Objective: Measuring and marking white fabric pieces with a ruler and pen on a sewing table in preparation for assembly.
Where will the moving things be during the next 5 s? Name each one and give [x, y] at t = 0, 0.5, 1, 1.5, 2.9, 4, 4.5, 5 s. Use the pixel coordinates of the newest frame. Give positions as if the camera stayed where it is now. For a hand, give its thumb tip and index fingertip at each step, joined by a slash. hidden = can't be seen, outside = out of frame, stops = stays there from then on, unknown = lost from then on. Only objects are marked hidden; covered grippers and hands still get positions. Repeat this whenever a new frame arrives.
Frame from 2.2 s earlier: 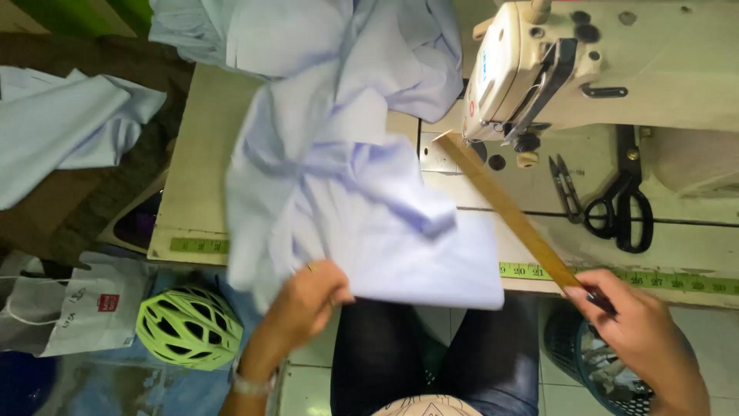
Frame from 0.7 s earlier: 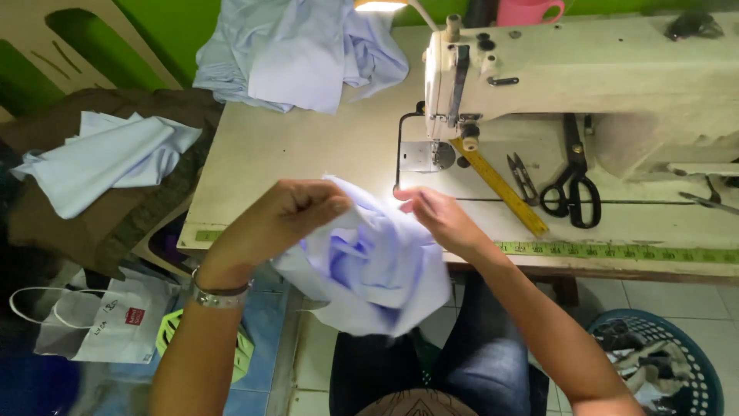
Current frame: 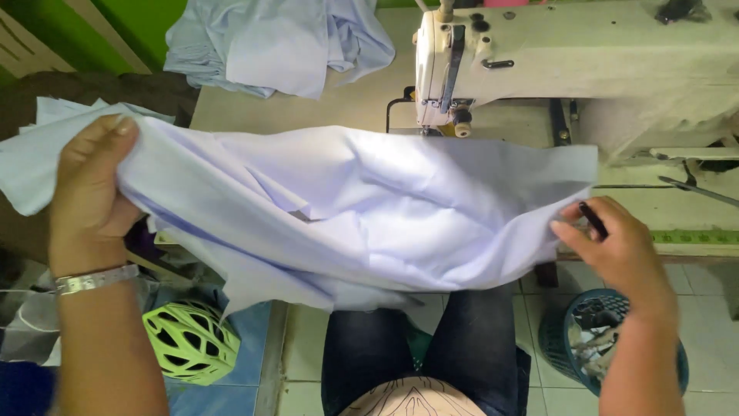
white fabric garment piece: [352, 214] [367, 219] [353, 223] [345, 215] [337, 209] [354, 184] [349, 183] [343, 173]
yellow ruler: [468, 140] [468, 140] [468, 140] [468, 140] [468, 140] [468, 140] [468, 140] [494, 144]
black pen: [592, 220] [450, 172] [462, 197] [441, 142] hidden hidden [507, 147] [498, 151]
left hand: [134, 125]/[132, 128] [209, 173]/[208, 173] [253, 171]/[250, 151] [264, 152]/[259, 127] [251, 134]/[256, 118] [248, 123]/[250, 103] [262, 128]/[246, 101] [311, 187]/[308, 173]
right hand: [557, 231]/[565, 228] [440, 180]/[449, 168] [452, 208]/[457, 191] [451, 147]/[436, 130] [440, 149]/[457, 150] [473, 119]/[479, 123] [497, 151]/[510, 152] [489, 161]/[504, 147]

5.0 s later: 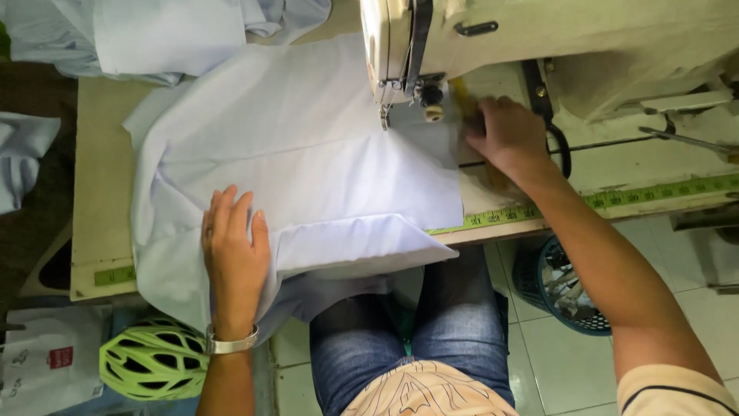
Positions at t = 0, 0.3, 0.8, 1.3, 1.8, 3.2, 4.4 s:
yellow ruler: [475, 125] [522, 122] [408, 189] [405, 189] [419, 194] [425, 197] [425, 197]
black pen: [475, 124] [519, 106] [480, 215] [504, 200] [519, 205] [391, 193] [280, 190]
left hand: [256, 215]/[249, 195] [262, 222]/[246, 193] [252, 212]/[236, 182] [310, 223]/[302, 197] [314, 221]/[314, 199] [311, 227]/[314, 204] [291, 233]/[293, 220]
right hand: [466, 138]/[480, 117] [518, 117]/[525, 109] [476, 204]/[449, 185] [486, 192]/[481, 172] [522, 204]/[496, 175] [373, 195]/[365, 189] [281, 206]/[284, 200]

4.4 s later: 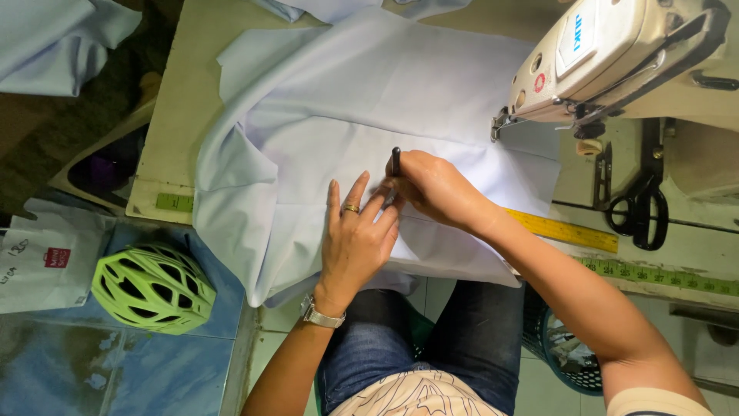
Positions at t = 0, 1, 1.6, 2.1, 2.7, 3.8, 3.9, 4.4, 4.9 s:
yellow ruler: [508, 218] [504, 189] [386, 225] [377, 259] [372, 248] [376, 242] stops
black pen: [395, 168] [576, 263] [419, 302] [396, 298] [387, 305] [396, 309] stops
left hand: [395, 216]/[401, 203] [395, 167]/[413, 146] [378, 176]/[396, 149] [366, 164]/[382, 142] [374, 163]/[388, 136] [374, 165]/[384, 142] stops
right hand: [389, 184]/[395, 179] [571, 264]/[556, 257] [395, 311]/[400, 267] [373, 298]/[362, 310] [368, 310]/[360, 312] [377, 311]/[378, 320] stops

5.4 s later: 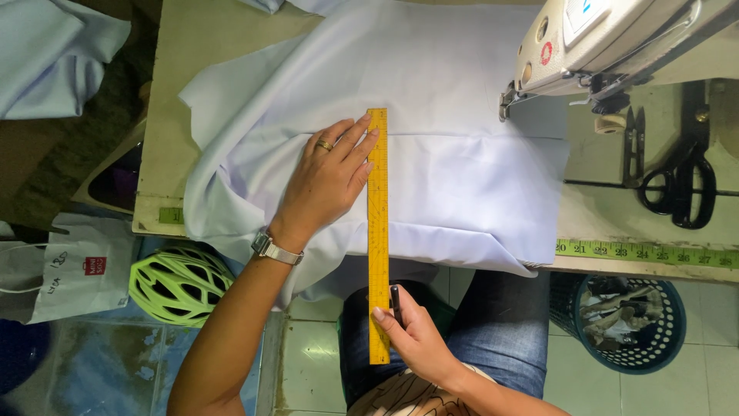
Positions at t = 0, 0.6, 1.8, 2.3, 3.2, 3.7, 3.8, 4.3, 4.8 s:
black pen: [396, 306] [396, 305] [394, 309] [403, 263] [423, 154] [424, 155] [425, 155] [475, 236] [400, 326]
left hand: [368, 162]/[376, 131] [370, 162]/[378, 130] [369, 165]/[378, 132] [369, 167]/[377, 133] [374, 170]/[384, 139] [376, 171]/[387, 139] [377, 170]/[388, 138] [378, 167]/[386, 136] [377, 176]/[383, 144]
right hand: [374, 309]/[382, 320] [374, 310]/[379, 319] [371, 312]/[372, 314] [415, 302]/[408, 323] [393, 152]/[393, 157] [394, 152]/[394, 160] [395, 152]/[395, 158] [451, 225]/[438, 249] [378, 331]/[376, 327]

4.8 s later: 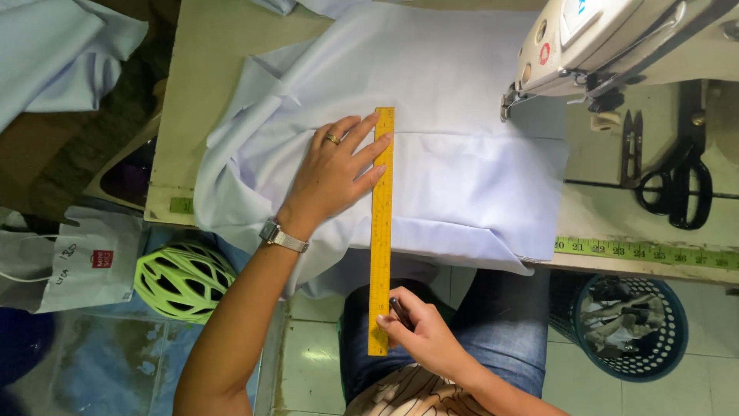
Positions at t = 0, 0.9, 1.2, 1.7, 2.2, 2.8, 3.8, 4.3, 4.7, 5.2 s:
black pen: [401, 313] [395, 309] [395, 309] [396, 310] [399, 308] [456, 149] [414, 122] [415, 106] [407, 129] [404, 138]
left hand: [381, 168]/[388, 137] [379, 163]/[385, 132] [379, 162]/[386, 131] [386, 199]/[386, 135] stops
right hand: [379, 317]/[377, 315] [372, 310]/[375, 313] [372, 309]/[374, 312] [374, 312]/[375, 314] [381, 307]/[388, 322] [435, 151]/[433, 142] [402, 122]/[401, 115] [403, 105]/[405, 121] [391, 128]/[398, 150] [389, 139]/[394, 158]

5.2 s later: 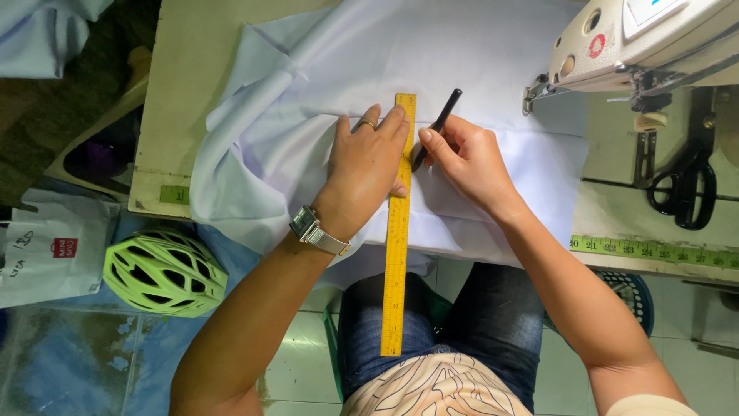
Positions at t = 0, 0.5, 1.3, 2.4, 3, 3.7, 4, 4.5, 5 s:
black pen: [436, 129] [433, 103] [443, 47] [428, 128] [437, 62] [477, 142] [454, 203] [435, 199] [433, 228]
right hand: [420, 130]/[423, 150] [419, 106]/[430, 125] [428, 48]/[445, 74] [416, 129]/[425, 149] [422, 65]/[441, 90] [450, 138]/[453, 132] [442, 199]/[436, 186] [428, 197]/[420, 185] [427, 225]/[416, 212]

